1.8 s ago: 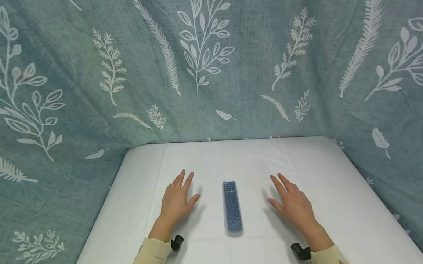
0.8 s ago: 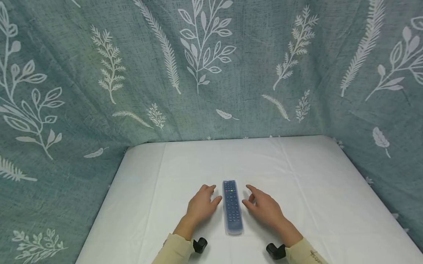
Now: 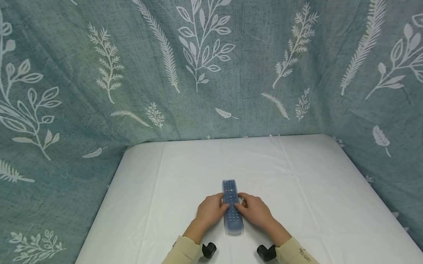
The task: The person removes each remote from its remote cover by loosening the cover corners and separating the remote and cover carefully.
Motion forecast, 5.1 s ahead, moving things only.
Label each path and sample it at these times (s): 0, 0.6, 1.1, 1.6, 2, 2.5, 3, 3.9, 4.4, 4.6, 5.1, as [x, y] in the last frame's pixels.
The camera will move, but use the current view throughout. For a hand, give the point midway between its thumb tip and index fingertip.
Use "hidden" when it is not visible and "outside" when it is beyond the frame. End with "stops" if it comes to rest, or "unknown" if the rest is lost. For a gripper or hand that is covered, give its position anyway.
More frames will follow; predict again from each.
black remote control: [232, 206] [232, 200] [233, 192] [234, 189] [235, 189] [234, 188] [233, 194] stops
translucent silicone remote cover: [232, 207] [232, 200] [233, 192] [234, 189] [235, 189] [234, 188] [233, 194] stops
left hand: [230, 196] [231, 192] [231, 186] [231, 183] [231, 183] [226, 183] [232, 185] [231, 184] [231, 188] stops
right hand: [241, 197] [241, 191] [242, 186] [244, 183] [244, 183] [243, 187] [243, 190] [246, 187] [247, 174] [244, 171] [241, 173]

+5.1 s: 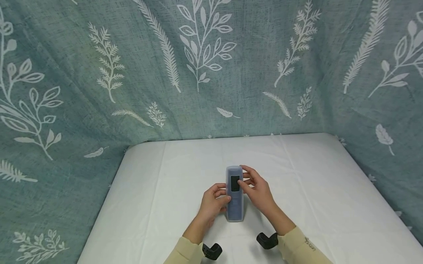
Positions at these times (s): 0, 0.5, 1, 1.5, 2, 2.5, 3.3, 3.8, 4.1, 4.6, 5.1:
left hand: [234, 189] [234, 185] [236, 172] [238, 175] [238, 176] [238, 178] [239, 181] [240, 182] [241, 183] [240, 181] [239, 177]
right hand: [243, 172] [242, 173] [241, 174] [242, 176] [243, 176] [245, 175] [244, 175] [244, 176] [246, 176] [247, 183] [244, 184]

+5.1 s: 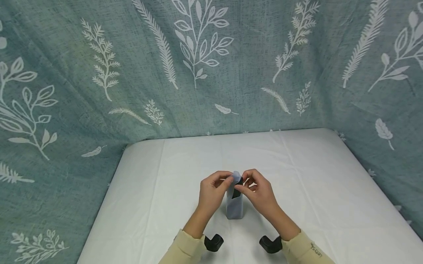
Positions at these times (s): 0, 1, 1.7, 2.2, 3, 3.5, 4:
left hand: [238, 175] [232, 173] [231, 174] [233, 174] [237, 180] [235, 185] [236, 190]

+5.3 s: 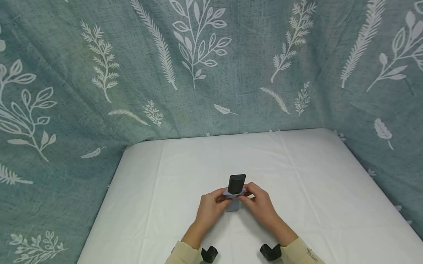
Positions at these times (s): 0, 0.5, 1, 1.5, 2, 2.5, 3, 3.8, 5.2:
black remote control: [235, 194] [240, 191] [240, 192] [232, 186] [231, 189] [233, 189] [230, 191] [228, 192] [233, 191]
translucent silicone remote cover: [233, 200] [230, 192] [230, 193] [222, 187] [222, 189] [225, 189] [225, 191] [223, 191] [213, 191]
left hand: [235, 193] [236, 187] [236, 194] [227, 187] [226, 188] [229, 187] [244, 185] [238, 188] [225, 185]
right hand: [242, 191] [242, 188] [240, 188] [250, 183] [250, 186] [251, 187] [250, 188] [248, 189] [252, 188]

